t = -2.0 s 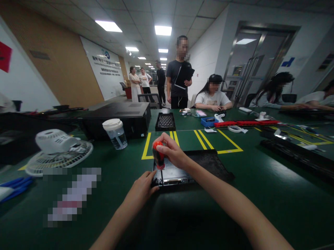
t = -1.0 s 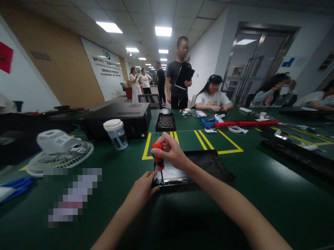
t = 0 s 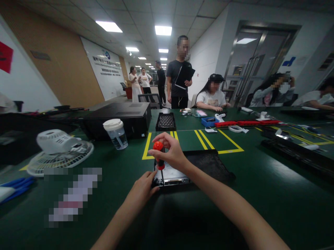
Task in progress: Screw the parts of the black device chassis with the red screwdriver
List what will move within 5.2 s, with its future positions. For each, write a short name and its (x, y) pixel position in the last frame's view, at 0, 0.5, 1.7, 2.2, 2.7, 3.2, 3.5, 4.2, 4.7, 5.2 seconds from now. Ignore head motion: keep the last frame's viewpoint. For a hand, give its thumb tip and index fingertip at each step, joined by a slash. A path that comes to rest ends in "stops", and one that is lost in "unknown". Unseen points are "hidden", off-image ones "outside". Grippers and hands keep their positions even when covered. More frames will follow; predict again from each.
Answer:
right hand: (150, 154)/(154, 143) (151, 151)/(153, 148) (148, 155)/(150, 149) (151, 154)/(152, 151) (161, 144)/(152, 150) (162, 145)/(153, 150) (161, 145)/(153, 150) (159, 149)/(153, 150) (158, 152)/(155, 149) (158, 151)/(161, 149)

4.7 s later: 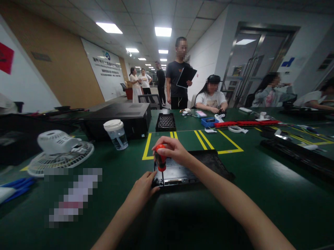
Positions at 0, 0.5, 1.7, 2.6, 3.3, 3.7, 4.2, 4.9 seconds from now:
right hand: (158, 152)/(155, 150) (158, 151)/(161, 149) (155, 148)/(165, 146) (158, 143)/(169, 143) (158, 142)/(158, 139) (154, 148)/(151, 146) (160, 139)/(155, 147) (164, 140)/(158, 147)

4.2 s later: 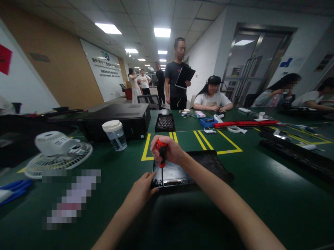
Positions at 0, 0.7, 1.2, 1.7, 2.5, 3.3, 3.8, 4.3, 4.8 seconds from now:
right hand: (159, 140)/(154, 148) (163, 141)/(156, 148) (161, 143)/(154, 147) (161, 144)/(155, 148) (158, 145)/(157, 145) (155, 145)/(164, 144) stops

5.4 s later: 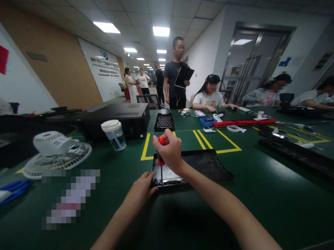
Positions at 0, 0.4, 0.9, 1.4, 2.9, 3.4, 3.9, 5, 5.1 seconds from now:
right hand: (154, 137)/(164, 143) (159, 136)/(164, 145) (157, 138)/(163, 143) (157, 142)/(149, 150) (156, 139)/(150, 152) (158, 142)/(152, 151) (157, 142)/(153, 150) (152, 139)/(152, 147) (152, 139)/(152, 147)

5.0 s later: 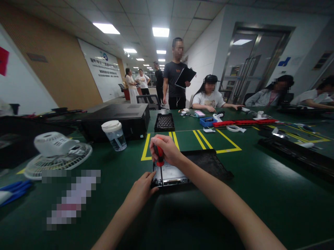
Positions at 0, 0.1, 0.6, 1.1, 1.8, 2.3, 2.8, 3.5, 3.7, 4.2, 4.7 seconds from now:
right hand: (153, 139)/(153, 147) (152, 139)/(153, 147) (152, 139)/(152, 146) (154, 139)/(154, 148) (154, 140)/(154, 147) (165, 138)/(156, 143) (162, 141)/(152, 147) (165, 140)/(157, 147) (161, 138)/(156, 144) (162, 142)/(155, 147) (162, 142)/(157, 144)

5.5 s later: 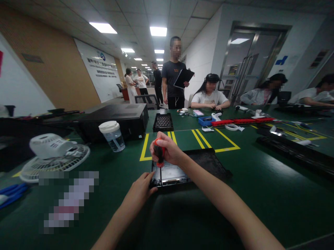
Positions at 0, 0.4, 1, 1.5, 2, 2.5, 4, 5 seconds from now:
right hand: (157, 142)/(160, 142) (155, 142)/(161, 142) (149, 146)/(159, 145) (152, 143)/(163, 145) (152, 143)/(162, 145) (157, 140)/(150, 143) (155, 133)/(150, 144) (159, 140)/(152, 147)

